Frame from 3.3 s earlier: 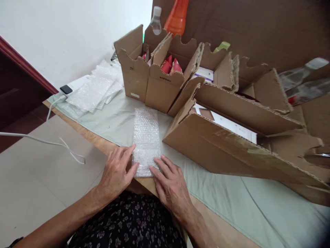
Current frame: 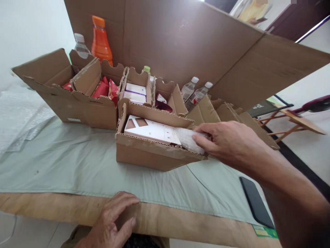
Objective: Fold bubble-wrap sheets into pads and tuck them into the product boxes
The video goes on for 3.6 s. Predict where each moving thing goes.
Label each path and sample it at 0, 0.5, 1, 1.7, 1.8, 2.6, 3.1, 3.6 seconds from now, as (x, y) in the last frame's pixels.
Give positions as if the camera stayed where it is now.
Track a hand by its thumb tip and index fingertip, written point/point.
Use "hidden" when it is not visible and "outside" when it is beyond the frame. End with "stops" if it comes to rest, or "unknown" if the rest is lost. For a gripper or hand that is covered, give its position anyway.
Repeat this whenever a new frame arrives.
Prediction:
bubble-wrap sheet: (190, 140) (187, 144) (186, 146) (189, 177) (190, 180) (219, 198) (203, 166) hidden
cardboard box with white carton: (157, 141) (157, 141) (157, 141) (155, 172) (156, 173) (218, 179) (214, 156) (201, 133)
left hand: (131, 215)/(140, 204) (131, 215)/(142, 206) (113, 183)/(106, 161) (120, 194)/(107, 167) (122, 189)/(109, 163) (198, 183)/(180, 151) (197, 171)/(187, 144) (189, 158)/(178, 137)
right hand: (200, 136)/(199, 142) (188, 138)/(193, 147) (218, 161)/(213, 155) (185, 212)/(185, 188) (182, 211)/(187, 186) (207, 214)/(237, 205) (197, 194)/(223, 179) (181, 169)/(181, 154)

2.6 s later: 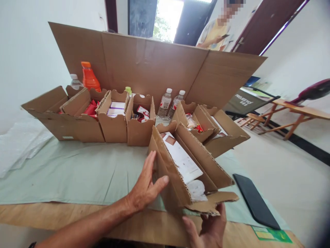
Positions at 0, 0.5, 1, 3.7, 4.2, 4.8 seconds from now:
bubble-wrap sheet: (196, 190) (177, 161) hidden hidden hidden hidden
cardboard box with white carton: (186, 169) (179, 149) (171, 132) (173, 112) stops
left hand: (166, 173)/(155, 149) (160, 161)/(160, 142) (162, 154)/(156, 138) (117, 193)/(123, 174) (122, 218)/(126, 202) (59, 191)/(65, 183)
right hand: (185, 208)/(216, 197) (174, 189)/(194, 169) (163, 168)/(162, 154) unknown

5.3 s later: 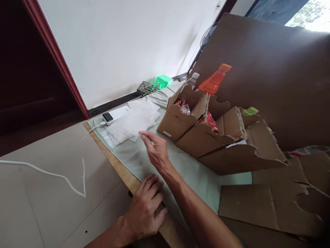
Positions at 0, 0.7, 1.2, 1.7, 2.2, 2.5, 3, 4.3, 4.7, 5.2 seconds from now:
bubble-wrap sheet: (131, 124) outside outside outside outside (215, 242) (211, 245) (209, 237) outside outside
left hand: (162, 207)/(169, 195) (204, 244)/(209, 217) outside/(202, 213) (209, 231)/(221, 212) outside outside outside (190, 233)/(193, 223) outside outside
right hand: (144, 137)/(138, 138) outside outside outside outside outside outside outside outside outside

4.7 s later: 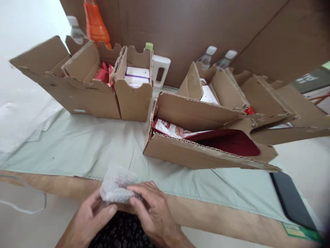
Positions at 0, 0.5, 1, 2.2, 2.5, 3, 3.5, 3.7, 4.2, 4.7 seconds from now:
cardboard box with dark red pouch: (204, 138) (204, 138) (204, 138) (204, 138) (200, 140) (154, 161) (199, 148) (195, 146) (190, 137) (171, 118)
bubble-wrap sheet: (118, 186) (151, 209) (268, 145) (207, 145) (206, 149) (169, 172) (189, 159) (195, 155) (182, 148) (162, 120)
left hand: (113, 200)/(119, 187) (148, 215)/(156, 214) (138, 176)/(148, 172) (133, 179)/(140, 174) (150, 162)/(140, 136) (118, 190)/(103, 165) (154, 139)/(150, 114) (158, 142)/(151, 121) (163, 137)/(160, 118) (146, 124)/(152, 122)
right hand: (135, 194)/(127, 188) (158, 220)/(156, 213) (284, 143)/(258, 145) (263, 149)/(239, 138) (240, 175)/(239, 160) (197, 197)/(196, 181) (194, 204)/(206, 190) (201, 195)/(217, 179) (192, 177)/(200, 164) (185, 148)/(188, 145)

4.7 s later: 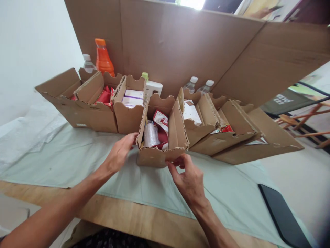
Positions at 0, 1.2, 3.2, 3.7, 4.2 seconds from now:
cardboard box with white carton: (197, 117) (197, 121) (200, 100) stops
cardboard box with dark red pouch: (160, 133) (169, 100) stops
bubble-wrap sheet: (151, 135) (159, 109) hidden hidden hidden
cardboard box with purple-white packs: (130, 105) (131, 105) (185, 147) stops
bubble-wrap sheet: hidden hidden hidden (7, 130) outside
left hand: (136, 138)/(143, 136) (148, 132)/(148, 127) (112, 178)/(118, 165) (114, 186)/(118, 175) (109, 186)/(113, 173)
right hand: (171, 161)/(174, 158) (196, 131)/(198, 122) (190, 200)/(189, 189) (35, 153)/(31, 152) (7, 136)/(7, 142)

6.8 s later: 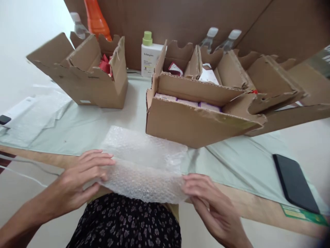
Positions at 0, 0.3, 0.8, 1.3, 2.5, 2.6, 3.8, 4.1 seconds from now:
bubble-wrap sheet: (144, 165) (141, 166) (142, 168) (141, 172) (147, 158) (147, 157) (137, 151) (133, 151)
left hand: (99, 177)/(106, 182) (111, 179)/(121, 163) (120, 188)/(130, 166) (99, 182)/(111, 176) (112, 156)/(112, 155) (111, 156)/(111, 154) (127, 172)/(135, 159) (120, 174)/(128, 169)
right hand: (194, 193)/(184, 193) (185, 189)/(176, 181) (187, 201)/(174, 186) (185, 192)/(174, 189) (179, 166)/(180, 167) (183, 163)/(186, 156) (151, 177)/(145, 172) (153, 174)/(151, 168)

